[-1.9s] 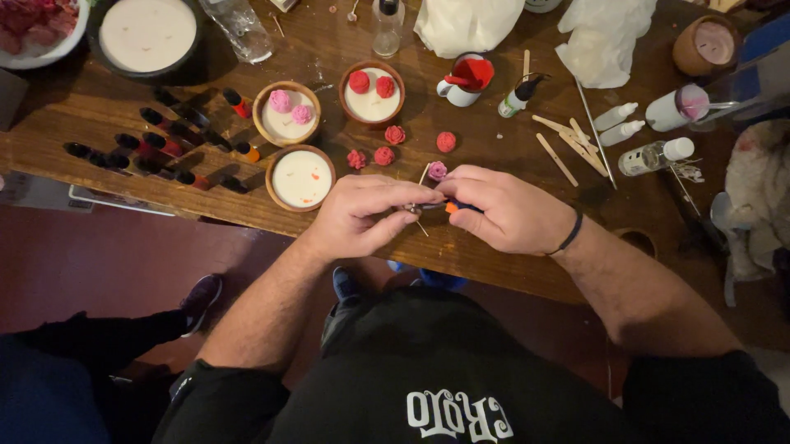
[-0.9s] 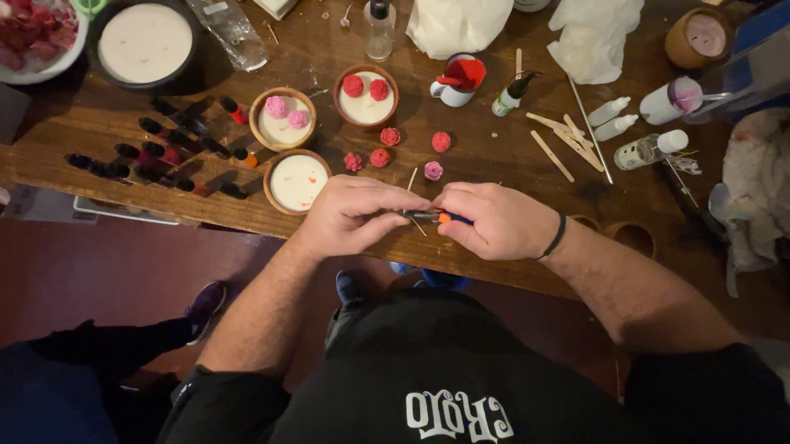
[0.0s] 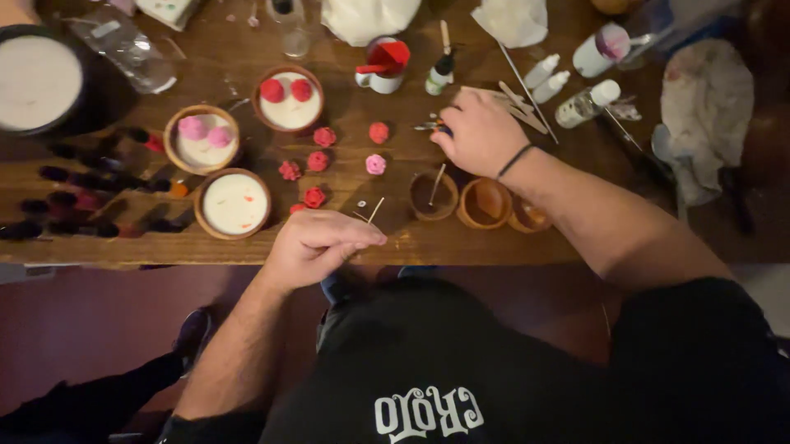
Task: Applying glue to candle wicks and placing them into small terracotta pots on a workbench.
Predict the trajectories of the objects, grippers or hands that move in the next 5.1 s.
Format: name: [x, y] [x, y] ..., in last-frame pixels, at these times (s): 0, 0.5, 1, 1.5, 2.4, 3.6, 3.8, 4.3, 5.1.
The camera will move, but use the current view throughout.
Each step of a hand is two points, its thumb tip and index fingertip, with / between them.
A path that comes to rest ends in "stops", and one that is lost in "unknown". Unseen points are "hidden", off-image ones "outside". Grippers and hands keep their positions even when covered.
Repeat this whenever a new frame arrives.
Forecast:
candle wick: [375, 211] [454, 228] [470, 215] [482, 205] [488, 203] stops
candle wick: [360, 216] [360, 216] [360, 216] [360, 216] [360, 216] [306, 239] [311, 244] [319, 258] [434, 223]
left hand: [366, 243]/[382, 242] [440, 251]/[454, 256] [486, 256]/[507, 243] [373, 242]/[376, 216] [355, 221]/[360, 214] [298, 252]/[302, 238] [305, 263]/[299, 258] [315, 269]/[311, 261] [419, 238]/[410, 247]
right hand: [434, 136]/[448, 119] [467, 243]/[449, 221] [519, 225]/[518, 225] [486, 202]/[499, 202] [476, 295]/[472, 290] [357, 222]/[352, 216] [346, 233]/[342, 228] [317, 259]/[320, 251] [460, 210]/[459, 206]

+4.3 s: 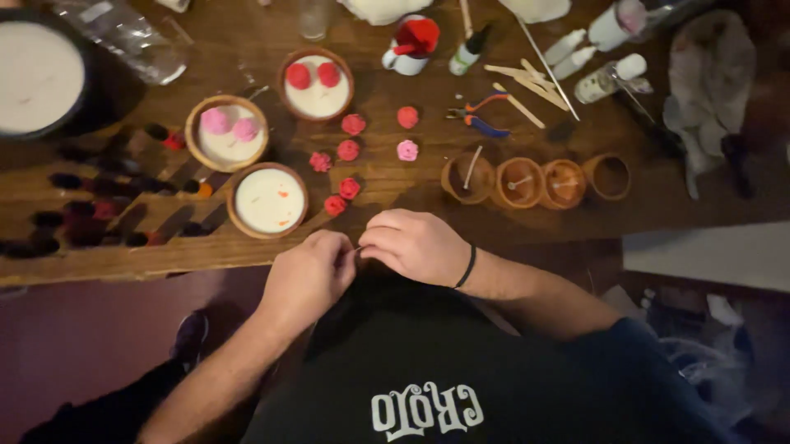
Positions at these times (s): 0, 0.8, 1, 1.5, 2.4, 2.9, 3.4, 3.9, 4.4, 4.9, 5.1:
orange and blue pliers: [473, 115] [473, 115] [473, 115] [473, 115] [473, 115] [476, 114] [463, 98] [525, 167] [519, 161] [513, 172] [514, 174]
candle wick: [359, 248] [491, 204] [499, 181] [542, 184] [557, 186] [527, 182] [512, 184] [507, 179] [497, 171] stops
small metal wick tab: hidden hidden [536, 156] [540, 167] hidden hidden hidden [514, 207] hidden hidden hidden
left hand: [352, 259]/[346, 252] [470, 220]/[459, 230] [476, 199]/[477, 208] [520, 196]/[520, 200] [549, 213]/[551, 192] [505, 212]/[515, 205] [496, 208]/[511, 196] [509, 203]/[517, 198] [501, 198]/[509, 185] stops
right hand: [362, 249]/[362, 241] [516, 189]/[513, 185] [536, 158]/[535, 149] [540, 167]/[527, 160] [542, 161]/[534, 165] [511, 125]/[502, 104] [485, 129]/[474, 88] [540, 186]/[510, 171] [528, 182]/[503, 162] [525, 191]/[499, 174] [524, 194]/[503, 177]

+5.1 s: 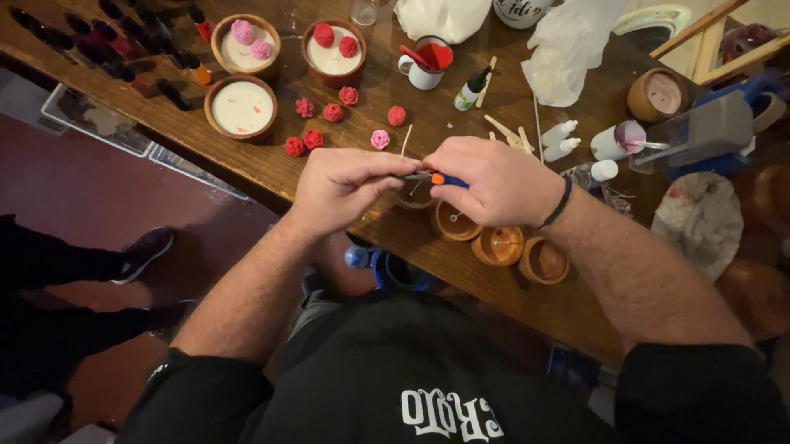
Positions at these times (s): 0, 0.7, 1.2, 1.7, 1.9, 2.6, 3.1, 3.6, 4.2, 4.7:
orange and blue pliers: [434, 176] [431, 183] [467, 148] [461, 159] stops
candle wick: [406, 139] [409, 148] [382, 172] [421, 249] [437, 269] [371, 196] [358, 177] stops
glue bottle with green label: [469, 92] [469, 92] [469, 92] [469, 92] [469, 92] [469, 92] [469, 92] [468, 93] [344, 223] [464, 278]
left hand: [404, 180]/[412, 170] [404, 186]/[411, 174] [380, 204]/[387, 193] [408, 279]/[415, 273] [422, 296]/[432, 293] [368, 223]/[372, 214] [343, 192]/[352, 177] [332, 196]/[344, 186] [348, 246]/[365, 204] [470, 304]/[485, 242]
right hand: [429, 192]/[425, 174] [426, 198]/[429, 182] [467, 162]/[477, 149] [463, 170]/[467, 150] [447, 283]/[443, 251] [447, 272]/[444, 271] [484, 156]/[493, 156] [482, 82]/[481, 83] [347, 225]/[352, 214] [531, 259]/[530, 252]

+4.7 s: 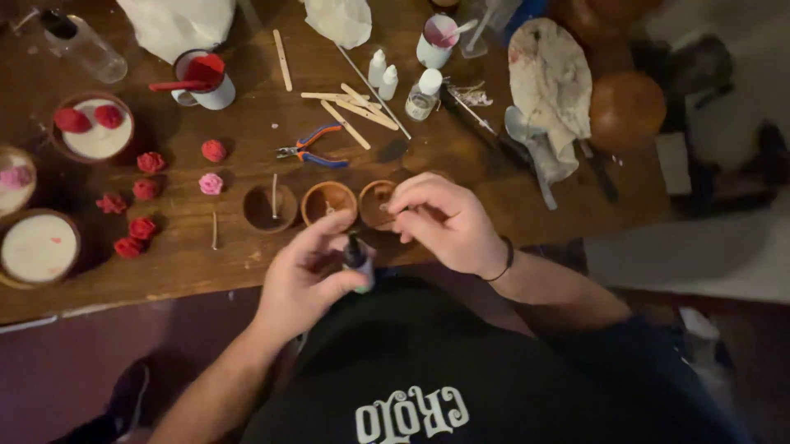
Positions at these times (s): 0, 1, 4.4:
candle wick: [214, 229] [214, 229] [280, 211]
glue bottle with green label: [358, 263] [486, 212] hidden
left hand: [373, 284]/[354, 219] [478, 206]/[459, 185] [299, 198]/[290, 188]
right hand: [397, 211]/[391, 206] [487, 226]/[499, 218] outside

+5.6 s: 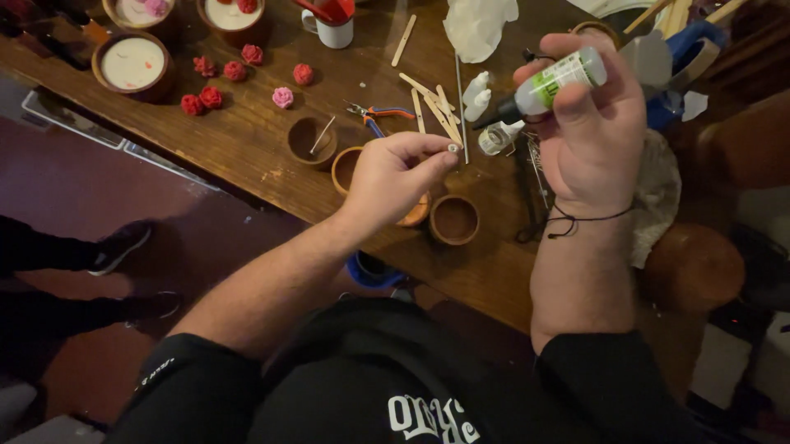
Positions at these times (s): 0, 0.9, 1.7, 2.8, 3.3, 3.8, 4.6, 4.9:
candle wick: [451, 148] [468, 141] [469, 137] stops
small metal wick tab: [453, 147] [470, 140] [471, 136] stops
glue bottle with green label: [555, 83] [578, 76] [569, 84] [567, 75] [570, 77] [565, 83] stops
left hand: [454, 157]/[455, 155] [469, 152]/[470, 140] [471, 148]/[473, 136] [471, 138]/[468, 133] [475, 140]/[471, 138] stops
right hand: [568, 95]/[550, 49] [603, 80]/[591, 51] [587, 88]/[583, 56] [584, 82]/[582, 53] [590, 82]/[579, 53] [583, 91]/[573, 62] [578, 91]/[577, 60] [574, 91]/[568, 58]

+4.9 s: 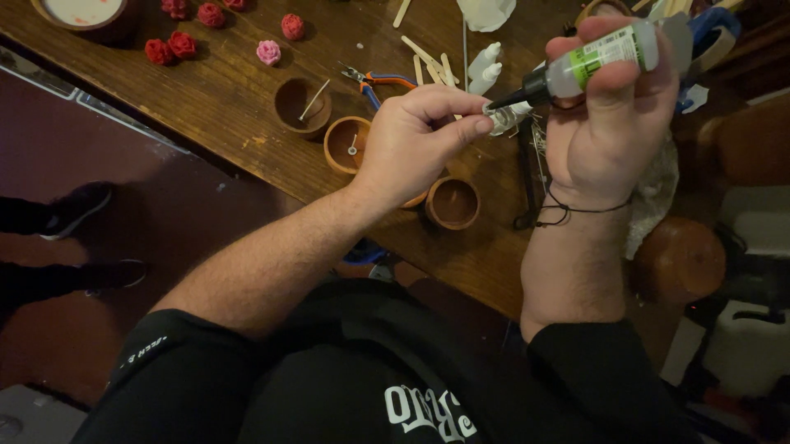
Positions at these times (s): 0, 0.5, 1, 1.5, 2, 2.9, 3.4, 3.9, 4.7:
candle wick: [485, 110] [483, 112] [483, 111] [482, 109] [484, 113] [485, 126] [487, 126] [482, 115] [479, 116]
small metal wick tab: [488, 109] [486, 110] [485, 110] [485, 108] [486, 111] [488, 125] [489, 125] [485, 114] [481, 115]
glue bottle with green label: [597, 60] [599, 62] [598, 63] [600, 67] [606, 71] [596, 82] [594, 96] [586, 100] [628, 79]
left hand: [489, 124]/[489, 111] [487, 124]/[489, 112] [487, 121]/[491, 112] [486, 120]/[493, 112] [483, 125]/[493, 114] [486, 133]/[486, 132] [490, 138]/[484, 135] [486, 124]/[480, 126] [482, 126]/[475, 129]
right hand: [617, 72]/[607, 33] [621, 74]/[609, 33] [617, 76]/[598, 33] [615, 79]/[606, 37] [625, 90]/[610, 40] [611, 100]/[599, 48] [596, 124]/[598, 60] [579, 129]/[591, 66] [642, 107]/[637, 40]

